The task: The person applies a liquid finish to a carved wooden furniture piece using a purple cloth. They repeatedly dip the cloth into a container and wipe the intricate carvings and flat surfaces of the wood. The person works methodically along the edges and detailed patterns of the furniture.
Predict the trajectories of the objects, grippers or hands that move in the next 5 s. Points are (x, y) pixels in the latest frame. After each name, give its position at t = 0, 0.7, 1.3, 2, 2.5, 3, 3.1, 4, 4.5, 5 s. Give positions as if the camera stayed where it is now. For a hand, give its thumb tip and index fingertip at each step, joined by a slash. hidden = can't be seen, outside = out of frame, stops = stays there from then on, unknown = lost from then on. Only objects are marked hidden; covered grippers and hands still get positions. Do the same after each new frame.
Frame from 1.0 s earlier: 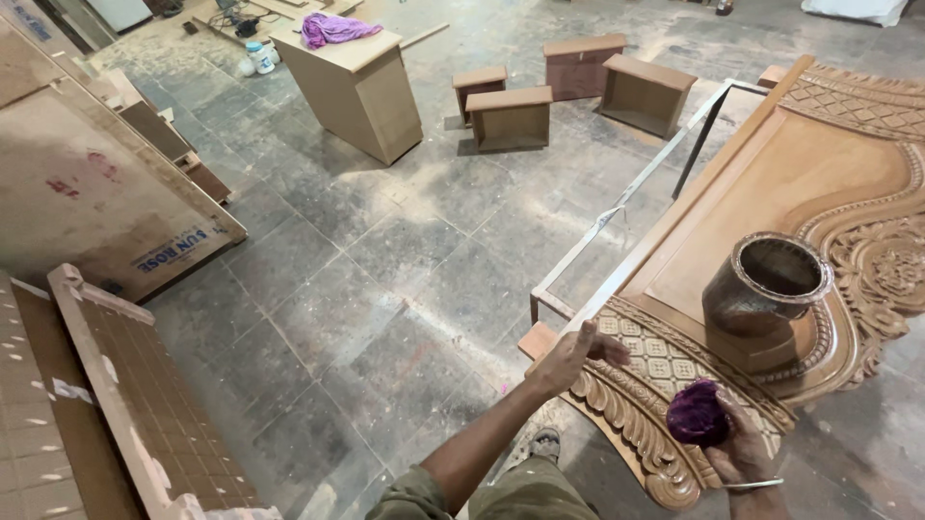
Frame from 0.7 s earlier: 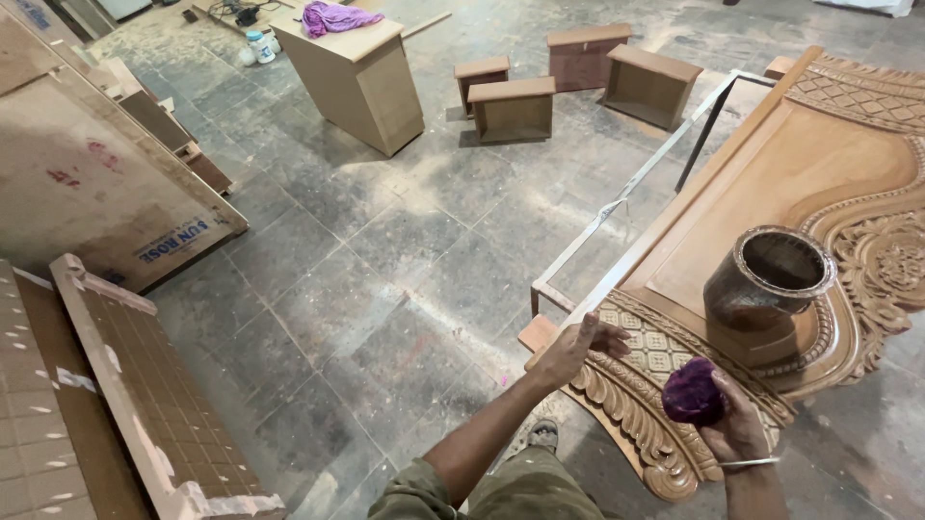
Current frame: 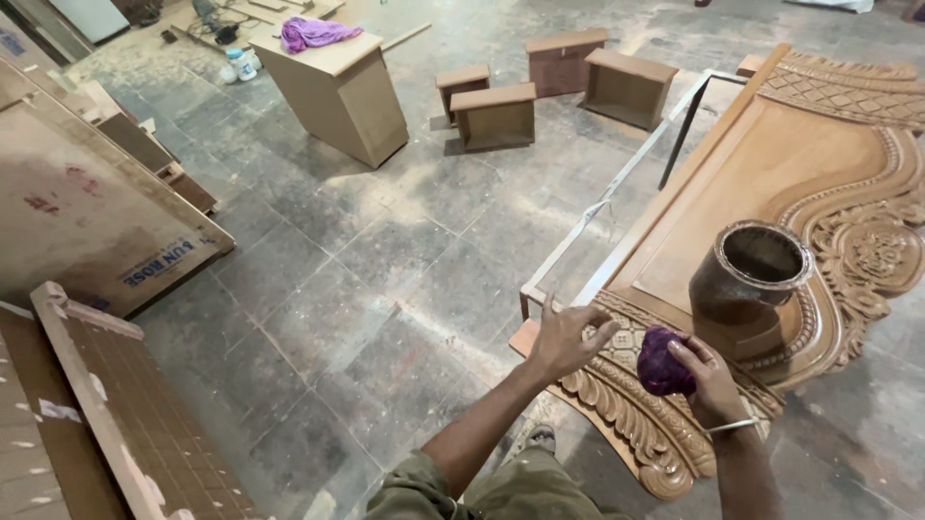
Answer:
dark purple polishing cloth: (665, 361) (676, 398) (724, 468) (705, 463) (715, 473) (715, 477) (737, 477) (754, 491) (738, 502) (746, 494)
left hand: (613, 327)/(606, 324) (633, 353)/(625, 353) (659, 393)/(660, 384) (689, 400)/(707, 380) stops
right hand: (676, 346)/(665, 336) (687, 385)/(684, 376) (715, 472)/(737, 458) (689, 469)/(705, 449) (702, 478)/(708, 466) (713, 482)/(715, 472) (722, 482)/(725, 474) (740, 480)/(757, 494) (729, 500)/(742, 505) (737, 485)/(754, 492)

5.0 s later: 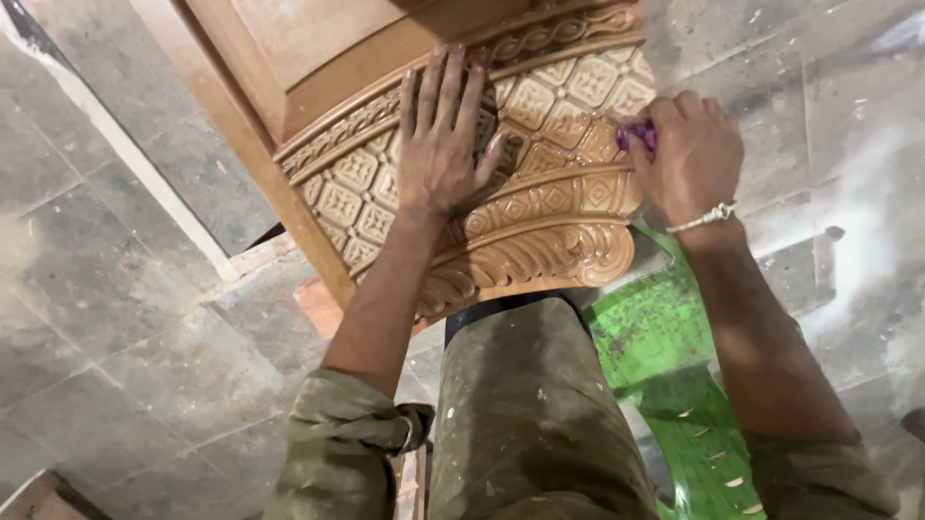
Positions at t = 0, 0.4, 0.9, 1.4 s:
dark purple polishing cloth: (637, 136) (677, 131) (645, 143) (649, 150)
right hand: (621, 134)/(642, 123) (654, 134)/(669, 123) (630, 166)/(633, 161) (645, 148)/(648, 143)

